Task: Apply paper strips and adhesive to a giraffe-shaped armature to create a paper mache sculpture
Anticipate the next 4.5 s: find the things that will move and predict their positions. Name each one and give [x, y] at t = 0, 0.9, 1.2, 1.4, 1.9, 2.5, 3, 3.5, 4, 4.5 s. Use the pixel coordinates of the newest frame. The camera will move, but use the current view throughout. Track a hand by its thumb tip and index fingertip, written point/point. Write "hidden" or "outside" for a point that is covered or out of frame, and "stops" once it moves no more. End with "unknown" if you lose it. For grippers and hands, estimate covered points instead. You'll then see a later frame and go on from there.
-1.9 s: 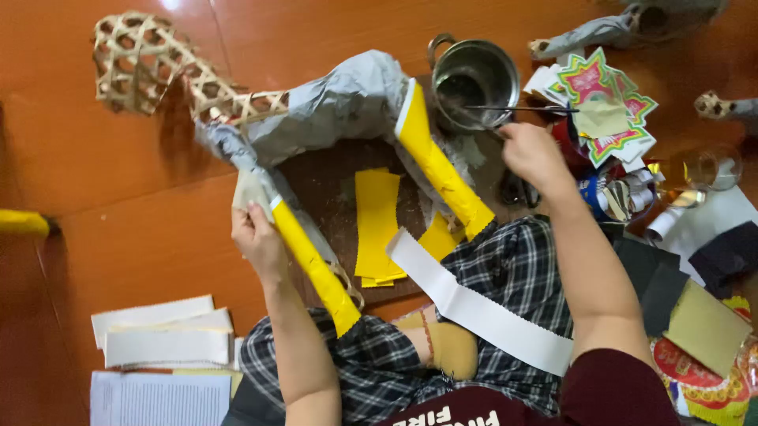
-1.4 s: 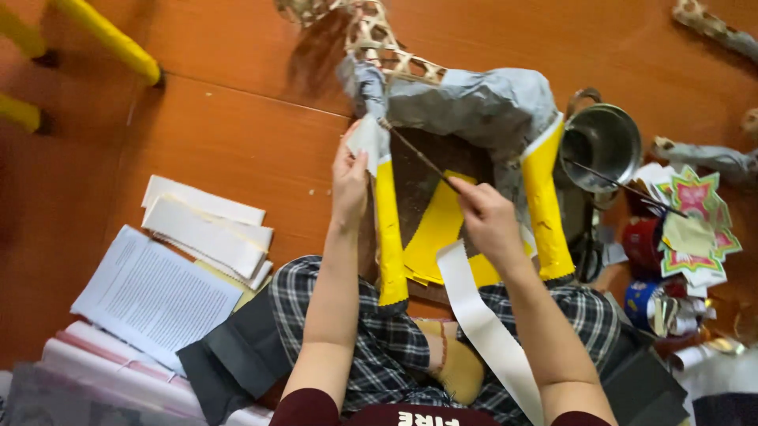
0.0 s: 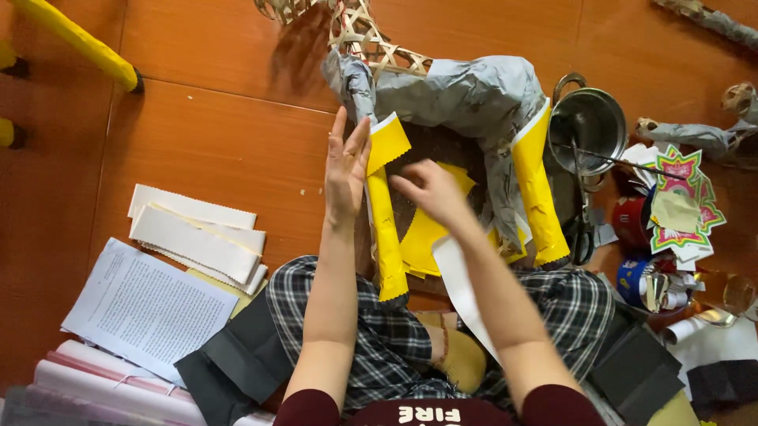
giraffe-shaped bamboo and paper armature: [441, 95] [436, 98] [437, 97] [436, 95] [445, 63] [319, 49] [331, 67] [339, 65] [324, 69] [316, 78]
black paper sheet: hidden hidden hidden hidden hidden hidden [630, 362] [617, 341] [599, 341] [687, 395]
yellow paper strip with white edge: [385, 144] [371, 149] [374, 156] [375, 158] [384, 150] [435, 221] stops
left hand: [330, 138]/[341, 107] [381, 159]/[352, 132] [380, 152]/[345, 127] [345, 136]/[343, 132] [369, 169]/[330, 150] [411, 258]/[384, 202] [429, 237]/[400, 200] [382, 253]/[376, 238] [380, 251]/[374, 238] [422, 284]/[410, 273]
right hand: [396, 181]/[404, 176] [364, 148]/[372, 144] [367, 132]/[365, 128] [385, 129]/[355, 144] [382, 221]/[387, 192] [472, 261]/[470, 238] [593, 314]/[592, 319] [605, 332]/[597, 342] [610, 336]/[607, 331] [693, 386]/[693, 380]

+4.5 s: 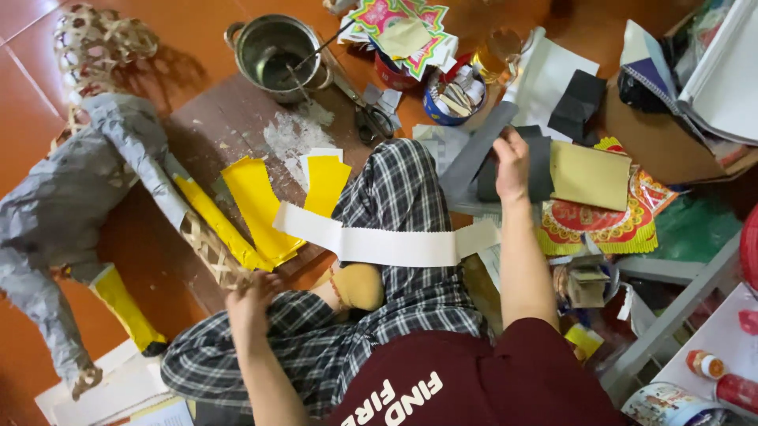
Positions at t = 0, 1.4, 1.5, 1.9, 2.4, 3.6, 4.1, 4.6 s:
giraffe-shaped bamboo and paper armature: [69, 189] [69, 189] [69, 189] [69, 189] [69, 189] [69, 189] [52, 246] [53, 248]
black paper sheet: [477, 151] [285, 260] [270, 274] [225, 289] [195, 282] [166, 279] [193, 265] [201, 254]
left hand: [252, 274]/[251, 272] [267, 278]/[268, 273] [255, 289]/[257, 283] [216, 304]/[219, 297] [185, 301]/[177, 294] [201, 269]/[194, 272] [177, 238]/[167, 233] [192, 235]/[176, 228]
right hand: [490, 136]/[487, 131] [451, 171]/[464, 142] [430, 154]/[437, 132] [247, 254]/[250, 256] [233, 259]/[240, 248] [175, 263]/[179, 258] [184, 235]/[195, 238] [235, 266]/[246, 267]

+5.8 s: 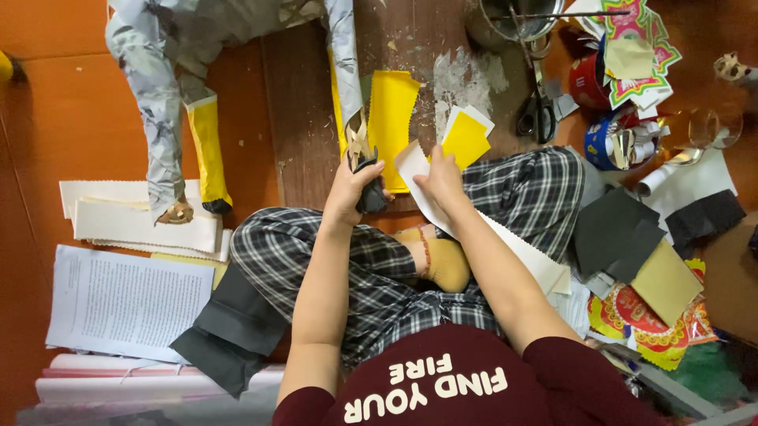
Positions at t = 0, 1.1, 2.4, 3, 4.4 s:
giraffe-shaped bamboo and paper armature: [225, 24] outside [223, 3] [226, 2] [210, 8]
thin glue stick applicator: [520, 33] outside [515, 29] stops
long yellow paper strip with white back: [491, 237] [496, 205] [408, 163] [381, 167] [378, 157]
left hand: [384, 165]/[369, 149] [382, 159]/[366, 142] [320, 136]/[324, 127] [333, 158]/[338, 163] [379, 170]/[358, 148]
right hand: [415, 179]/[434, 158] outside [357, 180]/[339, 165] [396, 192]/[386, 191] [409, 154]/[400, 163]

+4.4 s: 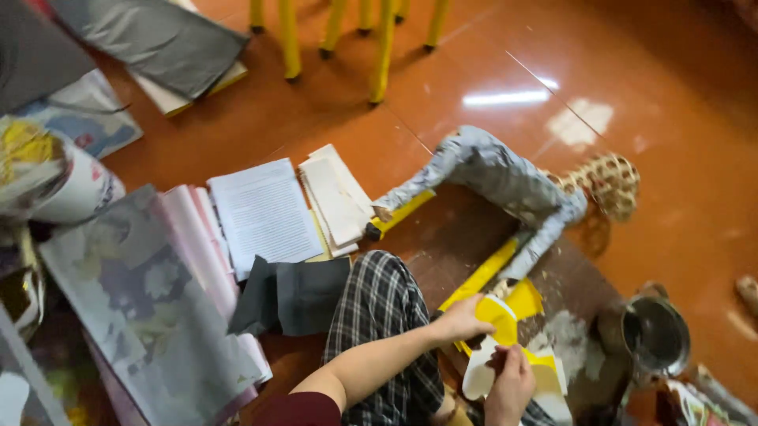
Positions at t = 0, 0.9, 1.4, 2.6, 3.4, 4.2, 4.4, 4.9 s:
giraffe-shaped bamboo and paper armature: [512, 180] [514, 184] [515, 187] [505, 184] [524, 197] [528, 200] [528, 199] [519, 195]
black paper sheet: hidden [481, 344] [476, 343] hidden [507, 344] stops
long yellow paper strip with white back: [497, 322] [495, 291] [499, 306] [498, 328] [488, 278] [514, 301] [512, 318] [513, 311]
left hand: [490, 328]/[488, 304] [491, 308]/[489, 268] [477, 322]/[453, 326] [490, 338]/[477, 297] [500, 288]/[497, 246] [503, 314]/[494, 276] [498, 319]/[492, 279] [497, 317]/[495, 280]
right hand: [515, 344]/[501, 342] [498, 302]/[490, 298] [491, 297]/[482, 296] [485, 328]/[486, 328] [489, 297]/[479, 299] [513, 316]/[507, 323] [544, 356]/[532, 351] [492, 280]/[478, 284]

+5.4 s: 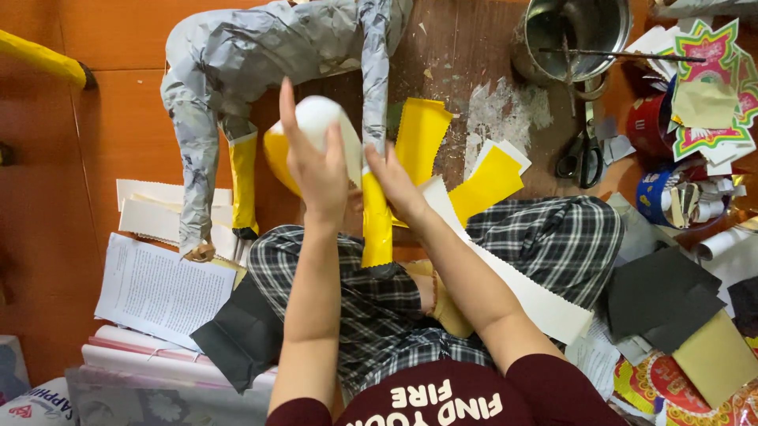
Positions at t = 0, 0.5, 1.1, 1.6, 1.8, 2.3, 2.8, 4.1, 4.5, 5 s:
giraffe-shaped bamboo and paper armature: [275, 47] [283, 49] [272, 44] [267, 41] [267, 39] [275, 46] [267, 41] [292, 43] [272, 38] [269, 43]
thin glue stick applicator: [568, 73] [568, 73] [568, 73] [568, 73] [568, 73] [568, 73] [568, 73] [580, 78] [509, 102] [411, 135]
long yellow paper strip with white back: [314, 136] [424, 129] [366, 152] [332, 53] [413, 77] [416, 111] [361, 113] [387, 96] [373, 102] [370, 101]
left hand: [337, 129]/[290, 90] [381, 150]/[347, 113] [406, 181]/[367, 128] [356, 80]/[332, 14] [409, 100]/[401, 19] [399, 136]/[364, 102] [400, 148]/[357, 98] [388, 105]/[380, 69] [359, 95]/[361, 65] [371, 128]/[361, 69]
right hand: [361, 155]/[369, 145] [403, 141]/[400, 154] [362, 122]/[366, 133] [360, 148]/[390, 100] [393, 133]/[395, 133] [409, 125]/[410, 150] [369, 80]/[359, 89] [588, 97]/[578, 94] [549, 150]/[543, 134] [450, 161]/[438, 150]

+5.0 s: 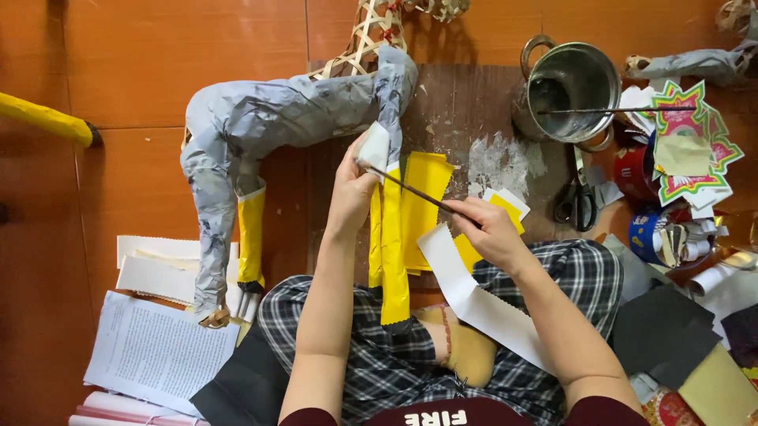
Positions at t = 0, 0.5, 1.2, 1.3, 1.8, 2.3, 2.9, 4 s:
giraffe-shaped bamboo and paper armature: [290, 112] [295, 114] [297, 111] [297, 115] [290, 112] [290, 108] [299, 107] [384, 110]
thin glue stick applicator: [420, 195] [433, 169] [539, 116] [539, 116] [539, 116] [539, 116] [539, 116] hidden
long yellow paper strip with white back: [379, 160] [383, 162] [405, 159] [404, 160] [394, 163] [388, 172] [392, 177] [502, 151]
left hand: [380, 184]/[371, 131] [382, 185]/[373, 131] [372, 155]/[374, 122] [366, 155]/[375, 123] [400, 196]/[371, 163] [401, 198]/[379, 162] [404, 195]/[383, 157] [310, 250]/[325, 240]
right hand: [455, 216]/[443, 205] [473, 200]/[461, 187] [434, 189]/[434, 186] [404, 177]/[409, 174] [415, 149]/[409, 160] [399, 159]/[388, 163] [393, 126]/[378, 141] [573, 289]/[560, 249]

